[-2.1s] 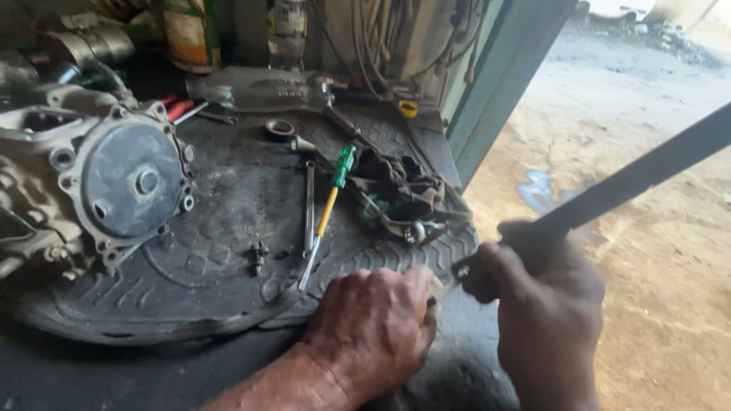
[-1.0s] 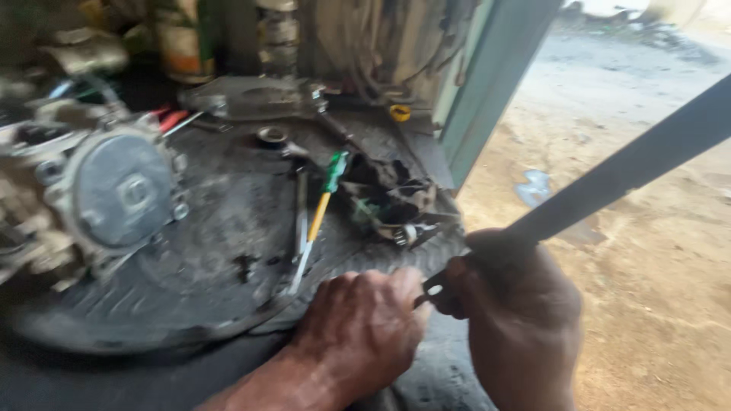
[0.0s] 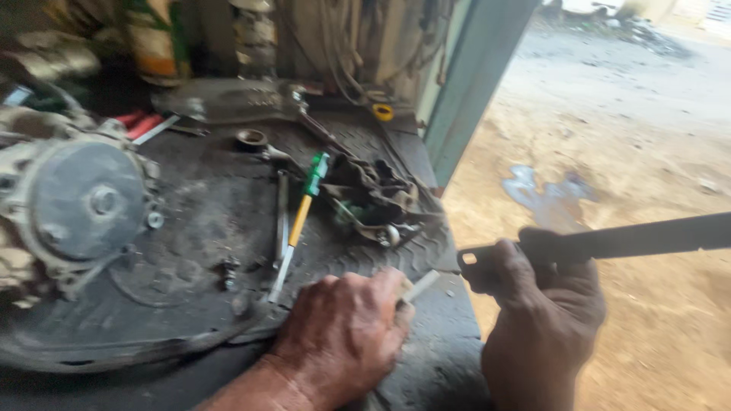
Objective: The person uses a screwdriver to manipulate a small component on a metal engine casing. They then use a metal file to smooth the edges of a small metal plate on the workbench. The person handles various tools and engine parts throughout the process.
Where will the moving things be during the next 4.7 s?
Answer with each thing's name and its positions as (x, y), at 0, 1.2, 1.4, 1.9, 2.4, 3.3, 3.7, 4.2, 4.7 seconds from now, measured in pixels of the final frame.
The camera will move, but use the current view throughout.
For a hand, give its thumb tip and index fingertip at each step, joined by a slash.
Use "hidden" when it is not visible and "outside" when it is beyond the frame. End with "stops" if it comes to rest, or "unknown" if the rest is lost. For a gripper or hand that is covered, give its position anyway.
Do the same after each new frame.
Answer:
long dark hacksaw blade: (628, 242) (612, 166) (597, 167) (588, 171) (572, 162) (596, 178) (637, 254) (651, 280) (654, 295)
small square metal cover plate: (409, 293) (403, 299) (401, 300) (403, 312) (402, 302) (409, 299) (420, 315) (440, 327) (447, 328)
left hand: (416, 313)/(392, 307) (405, 311)/(394, 297) (406, 312)/(394, 295) (408, 306)/(393, 303) (406, 309)/(396, 298) (401, 315)/(395, 304) (402, 329)/(403, 302) (429, 358)/(430, 300) (434, 357)/(434, 305)
right hand: (515, 251)/(530, 238) (466, 248)/(475, 231) (464, 254)/(469, 231) (451, 262)/(458, 242) (449, 264)/(459, 242) (458, 252)/(466, 233) (511, 286)/(523, 267) (515, 316)/(522, 300) (507, 325)/(515, 304)

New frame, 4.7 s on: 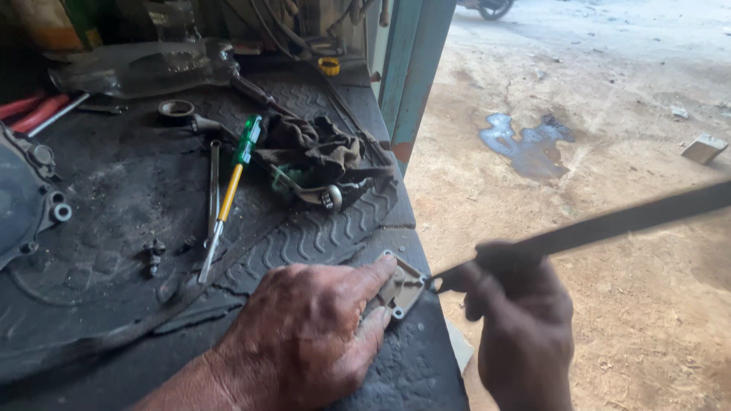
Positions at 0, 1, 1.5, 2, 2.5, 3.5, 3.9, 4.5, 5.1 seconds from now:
long dark hacksaw blade: (611, 225) (603, 243) (608, 234) (605, 236) (585, 187) (536, 146) (544, 160) (553, 170) (538, 185)
small square metal cover plate: (397, 288) (393, 288) (394, 284) (381, 297) (381, 305) (381, 305) (382, 301) stops
left hand: (383, 320)/(384, 266) (381, 318)/(386, 267) (379, 320)/(386, 264) (393, 341)/(374, 263) (385, 335)/(390, 276) (384, 336)/(391, 279) (376, 325)/(384, 272) (382, 333)/(389, 278) (379, 333)/(386, 279)
right hand: (464, 276)/(473, 254) (466, 293)/(474, 270) (473, 289)/(484, 267) (483, 276)/(489, 259) (469, 256)/(469, 242) (441, 269)/(440, 249) (431, 268)/(431, 249) (441, 269)/(442, 248) (436, 299)/(441, 275)

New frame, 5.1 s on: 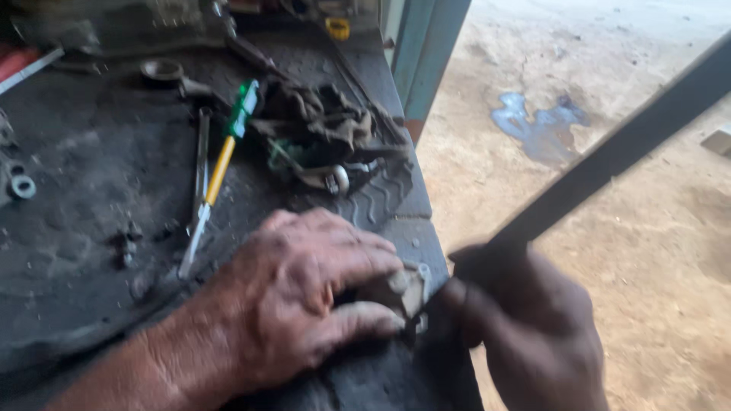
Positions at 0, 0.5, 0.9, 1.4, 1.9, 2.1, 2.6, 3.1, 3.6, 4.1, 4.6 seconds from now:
long dark hacksaw blade: (588, 176) (646, 246) (615, 233) (608, 264) (642, 256) (613, 265) (621, 184) (557, 118) (532, 110) (530, 107) (568, 128)
small square metal cover plate: (397, 295) (401, 306) (400, 305) (400, 298) (398, 300) (389, 289) (381, 296) (382, 299) (379, 296) stops
left hand: (394, 338)/(404, 275) (394, 340)/(411, 267) (394, 339)/(407, 278) (390, 331)/(404, 268) (401, 353)/(384, 221) (379, 341)/(387, 240) (386, 348)/(399, 231) (383, 346)/(401, 234) (379, 345)/(402, 238) (375, 344)/(398, 240) (371, 344)/(394, 239)
right hand: (456, 298)/(462, 271) (528, 273)/(534, 248) (481, 288)/(484, 258) (471, 305)/(490, 270) (513, 284)/(525, 259) (477, 307)/(489, 273) (484, 261)/(482, 242) (446, 236)/(442, 218) (446, 245)/(434, 230) (443, 253)/(434, 233) (446, 269)/(440, 253)

